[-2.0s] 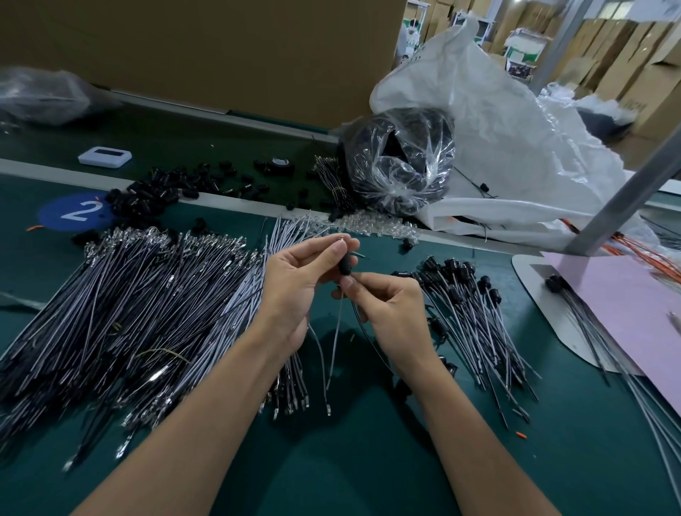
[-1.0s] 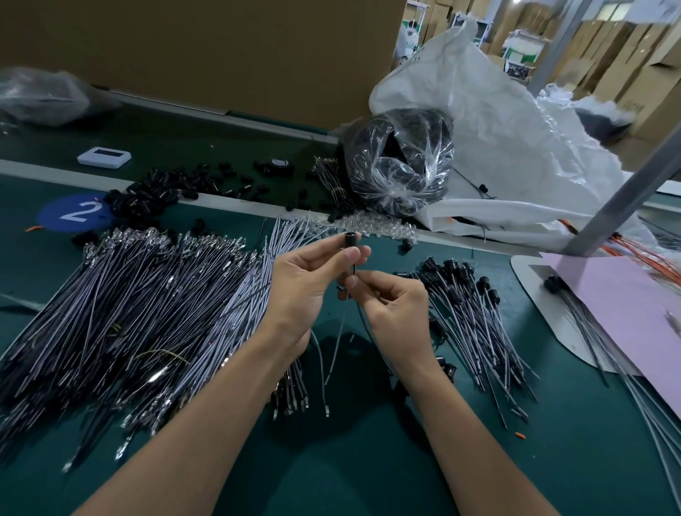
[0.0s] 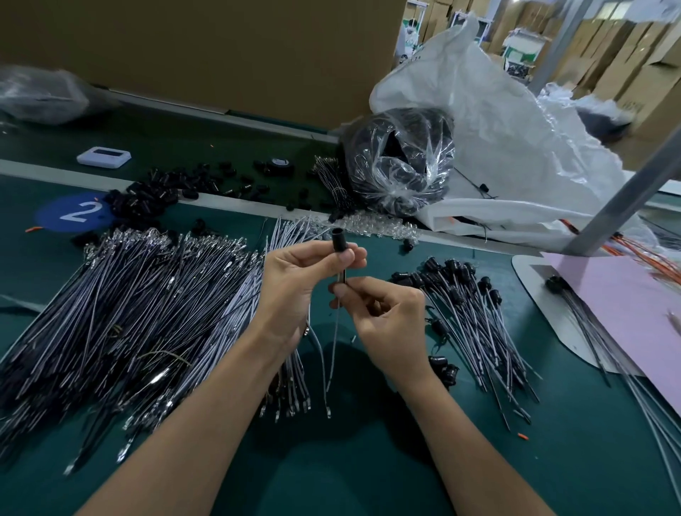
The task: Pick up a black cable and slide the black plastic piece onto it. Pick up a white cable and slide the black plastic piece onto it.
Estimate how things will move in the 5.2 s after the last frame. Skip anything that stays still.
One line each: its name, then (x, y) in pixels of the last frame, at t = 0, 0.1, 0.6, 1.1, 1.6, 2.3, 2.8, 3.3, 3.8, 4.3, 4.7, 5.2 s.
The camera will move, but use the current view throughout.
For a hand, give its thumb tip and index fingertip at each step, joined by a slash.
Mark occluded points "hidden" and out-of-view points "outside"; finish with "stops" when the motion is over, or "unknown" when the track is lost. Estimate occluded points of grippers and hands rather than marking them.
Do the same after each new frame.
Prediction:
black plastic socket: (339, 240) (342, 240) (328, 241) (334, 249) (347, 257) (372, 282) (379, 291) (381, 293) (488, 237) hidden hidden hidden
white and black cable pair: (337, 317) (339, 317) (295, 309) (311, 311) (322, 319) (322, 338) (351, 317) (382, 293) (416, 268) hidden hidden hidden
white cable: (321, 354) (321, 354) (321, 354) (321, 354) (321, 354) (321, 354) (321, 354) (321, 354) (321, 354) (321, 354) (319, 349) (401, 296)
left hand: (357, 257)/(357, 245) (357, 257)/(361, 247) (323, 238)/(332, 243) (344, 255)/(344, 242) (354, 267)/(347, 258) (374, 300)/(374, 282) (378, 304)/(381, 288) (381, 304)/(386, 290) (311, 217)/(331, 220) (260, 213)/(292, 222) (264, 218)/(297, 233) (303, 250)/(297, 228)
right hand: (337, 287)/(333, 288) (341, 285)/(338, 297) (332, 251)/(344, 229) (375, 227)/(373, 226) (384, 224)/(373, 215) (385, 283)/(379, 274) (394, 289)/(387, 282) (386, 292)/(384, 283) (497, 230)/(482, 229) (437, 253)/(437, 258) (300, 331)/(320, 328) (397, 269)/(394, 263)

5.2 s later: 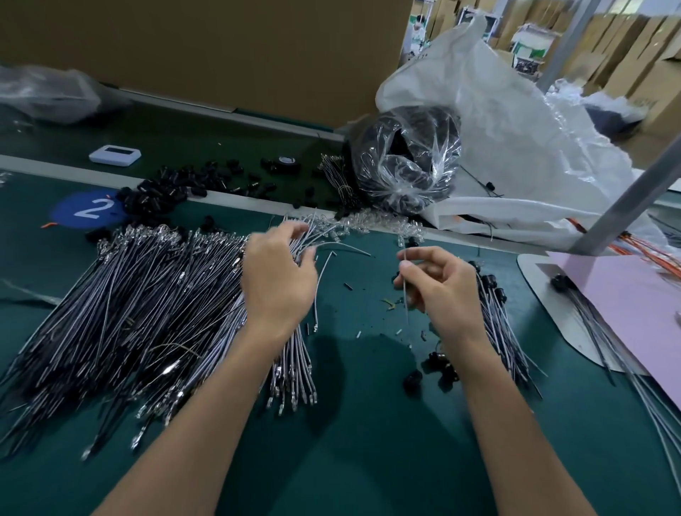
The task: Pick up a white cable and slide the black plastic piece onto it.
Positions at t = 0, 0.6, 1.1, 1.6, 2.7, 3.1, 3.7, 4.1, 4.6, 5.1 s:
white cable: (405, 293) (398, 293) (400, 292) (422, 277) (415, 266) (417, 262) (397, 257) stops
black cable: hidden hidden hidden (421, 284) (418, 309) (419, 307) (388, 261) stops
black plastic socket: hidden hidden hidden hidden hidden hidden (337, 241) (336, 244) (336, 248) (345, 257)
left hand: (309, 247)/(303, 226) (222, 258)/(230, 253) (377, 246)/(389, 238) (405, 323)/(417, 329) (341, 210)/(338, 204) (345, 208)/(346, 200) (348, 256)/(344, 235) (346, 256)/(344, 233) (346, 258)/(346, 237) (354, 269)/(356, 247)
right hand: (401, 267)/(398, 261) (390, 273)/(387, 268) (392, 266)/(388, 273) (418, 250)/(412, 254) (410, 267)/(403, 261) (409, 265)/(403, 259) (396, 264)/(396, 260) (398, 268)/(394, 264) stops

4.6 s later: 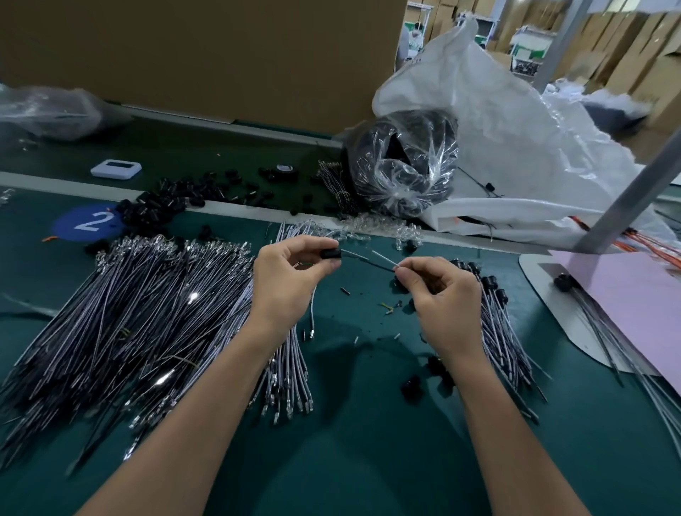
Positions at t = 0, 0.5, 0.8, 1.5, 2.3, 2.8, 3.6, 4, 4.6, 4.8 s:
white cable: (394, 264) (393, 264) (389, 266) (380, 277) (385, 267) (382, 272) (381, 271) (377, 270) stops
black cable: (385, 267) (385, 269) (383, 272) (377, 284) (382, 275) (382, 274) (381, 278) (378, 276) stops
black plastic socket: (331, 253) (340, 262) (341, 261) (354, 278) (355, 264) (350, 261) (354, 262) (356, 264) stops
left hand: (342, 263)/(340, 242) (349, 273)/(350, 252) (350, 273)/(351, 252) (359, 289)/(364, 272) (354, 271)/(352, 257) (348, 268)/(346, 254) (352, 266)/(348, 251) (356, 267)/(351, 252) stops
right hand: (399, 269)/(396, 267) (398, 270)/(395, 266) (394, 274)/(391, 270) (385, 282)/(382, 284) (391, 276)/(389, 269) (395, 278)/(392, 272) (390, 278)/(389, 270) (386, 275)/(386, 276) stops

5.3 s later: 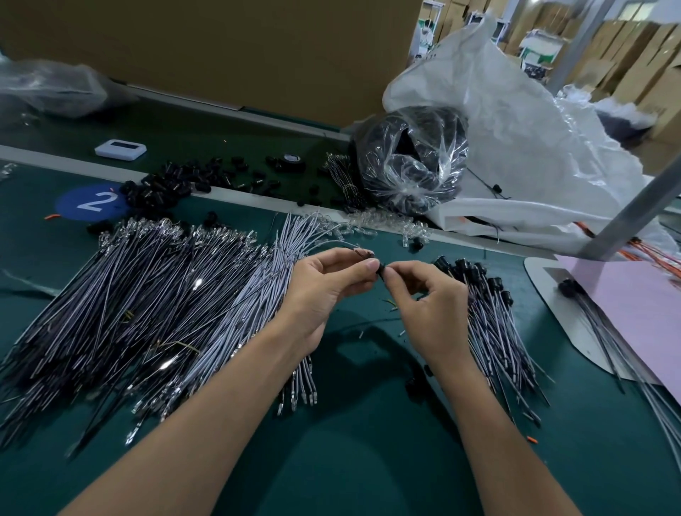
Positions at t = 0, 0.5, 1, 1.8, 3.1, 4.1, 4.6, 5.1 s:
white cable: (367, 256) (372, 256) (362, 254) (366, 237) (359, 301) (373, 308) (380, 310) (381, 313)
black cable: (376, 267) (370, 264) (364, 261) (361, 242) (368, 308) (380, 330) (385, 328) (386, 328)
black plastic socket: (380, 269) (382, 272) (379, 271) (409, 258) hidden (361, 267) stops
left hand: (379, 268)/(378, 260) (384, 262)/(385, 257) (373, 255)/(377, 254) (289, 213)/(290, 209) (364, 251)/(365, 242) (353, 239)/(355, 236) (350, 238)/(355, 229) (357, 247)/(361, 239)
right hand: (386, 271)/(385, 270) (377, 279)/(383, 265) (374, 277)/(379, 266) (396, 266)/(406, 256) (350, 287)/(346, 294) (358, 284)/(353, 290) (365, 278)/(359, 275) (363, 283)/(359, 276)

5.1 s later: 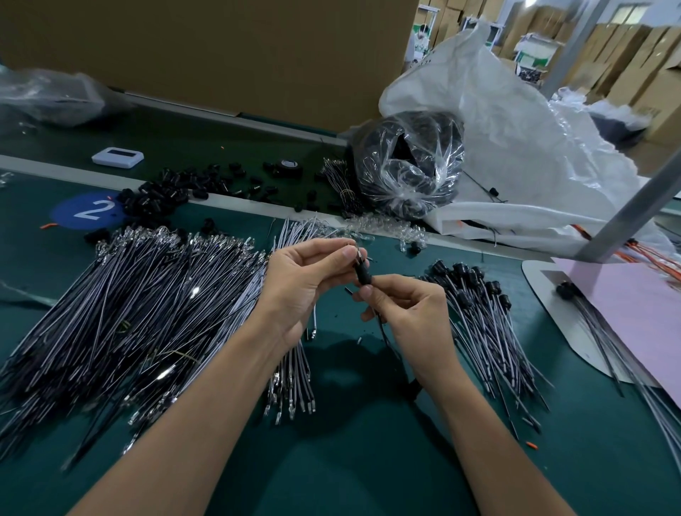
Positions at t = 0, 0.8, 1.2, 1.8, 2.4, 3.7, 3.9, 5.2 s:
white cable: (379, 319) (380, 321) (382, 320) (358, 304) (341, 343) (338, 344) (333, 344) (330, 364)
black cable: (383, 334) (386, 336) (392, 333) (362, 313) (349, 358) (342, 357) (339, 356) (332, 385)
black plastic socket: (363, 272) (363, 272) (368, 259) (350, 234) (365, 276) (365, 278) (364, 278) (387, 306)
left hand: (353, 254)/(357, 246) (362, 257)/(362, 241) (381, 276)/(387, 260) (359, 242)/(366, 230) (371, 290)/(367, 282) (372, 292)/(369, 281) (373, 291)/(370, 280) (388, 323)/(397, 306)
right hand: (360, 289)/(356, 282) (361, 286)/(354, 290) (369, 279)/(362, 282) (345, 289)/(347, 301) (415, 241)/(403, 248) (401, 237)/(395, 231) (387, 238)/(385, 240) (388, 295)/(398, 307)

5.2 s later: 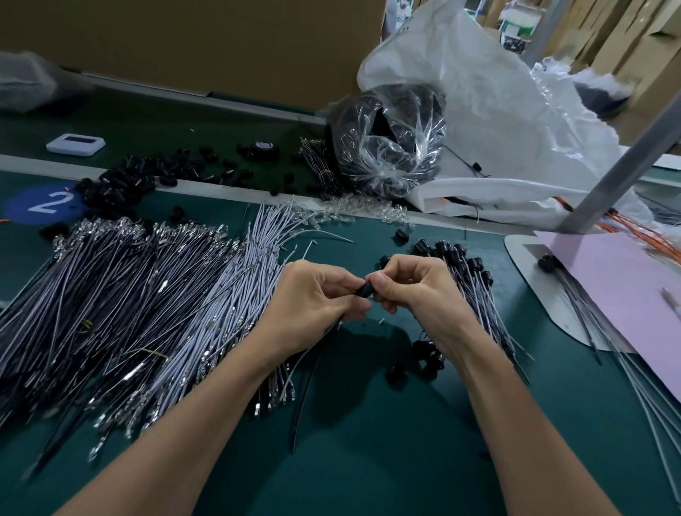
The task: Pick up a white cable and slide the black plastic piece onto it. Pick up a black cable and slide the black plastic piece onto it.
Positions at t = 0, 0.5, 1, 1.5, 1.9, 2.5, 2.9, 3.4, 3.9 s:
white cable: (309, 351) (548, 242) hidden hidden hidden hidden hidden hidden hidden
black cable: (312, 372) (556, 250) hidden hidden hidden hidden hidden hidden hidden
black plastic socket: (365, 289) (558, 195) hidden hidden hidden hidden hidden hidden hidden
white cable: hidden hidden hidden hidden (298, 304) (333, 306) (333, 306) (363, 299) (349, 282)
white cable: hidden hidden hidden hidden hidden (299, 266) (308, 265) (314, 331) (319, 326)
left hand: (367, 306)/(375, 288) (262, 204)/(316, 235) (276, 228)/(258, 189) (262, 245)/(248, 218) (313, 248)/(301, 223) (318, 275)/(295, 278) (309, 264)/(303, 271) (349, 283)/(347, 284) (302, 233)/(317, 240)
right hand: (366, 278)/(377, 290) (566, 173)/(548, 192) (396, 242)/(385, 236) (371, 260)/(358, 256) (350, 265)/(336, 250) (334, 272)/(327, 270) (350, 264)/(341, 257) (346, 269)/(332, 283) (344, 272)/(328, 277)

